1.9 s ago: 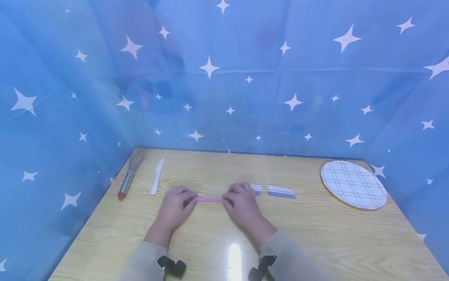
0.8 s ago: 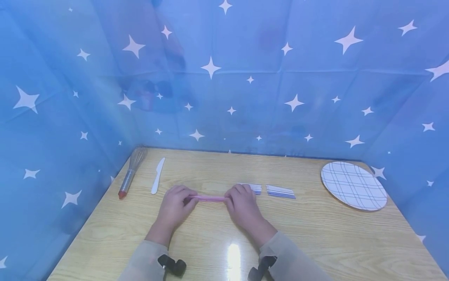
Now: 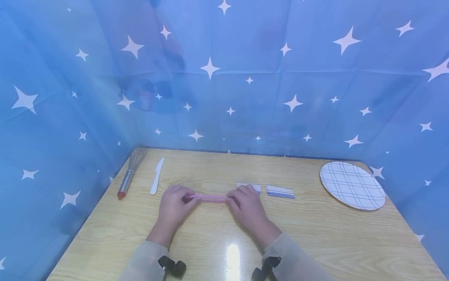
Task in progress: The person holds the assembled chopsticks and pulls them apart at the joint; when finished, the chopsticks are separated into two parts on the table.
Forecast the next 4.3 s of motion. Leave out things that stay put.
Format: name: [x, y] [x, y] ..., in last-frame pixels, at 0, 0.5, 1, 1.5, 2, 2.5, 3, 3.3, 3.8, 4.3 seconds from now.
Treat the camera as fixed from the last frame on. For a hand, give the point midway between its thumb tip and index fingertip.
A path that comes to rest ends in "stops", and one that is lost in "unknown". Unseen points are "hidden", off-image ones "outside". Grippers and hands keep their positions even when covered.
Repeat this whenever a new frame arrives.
pink chopstick handle half: [200, 196] [206, 198] [223, 199] [240, 200] [250, 199] [253, 197] [252, 196] [252, 196] [249, 194] [249, 195]
pink chopstick tip half: [222, 197] [230, 198] [247, 201] [264, 202] [275, 201] [278, 199] [277, 198] [277, 198] [281, 197] [281, 198]
left hand: [203, 198] [210, 198] [226, 199] [241, 200] [251, 198] [255, 197] [254, 196] [254, 197] [250, 195] [249, 195]
right hand: [232, 199] [240, 200] [257, 202] [275, 204] [287, 203] [290, 202] [289, 202] [288, 203] [292, 200] [294, 200]

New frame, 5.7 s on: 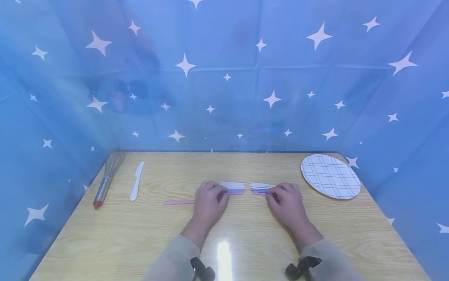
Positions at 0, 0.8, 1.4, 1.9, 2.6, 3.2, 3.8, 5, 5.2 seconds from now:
assembled pink chopstick: [189, 202] [189, 202] [189, 202] [189, 201] [192, 199] [194, 199] [207, 199] [244, 198] [245, 198]
left hand: [234, 193] [223, 196] [195, 199] [191, 200] [192, 199] [194, 200] [206, 201] [240, 198] [241, 198]
right hand: [273, 195] [250, 197] [223, 198] [207, 202] [209, 200] [213, 202] [225, 200] [263, 199] [263, 199]

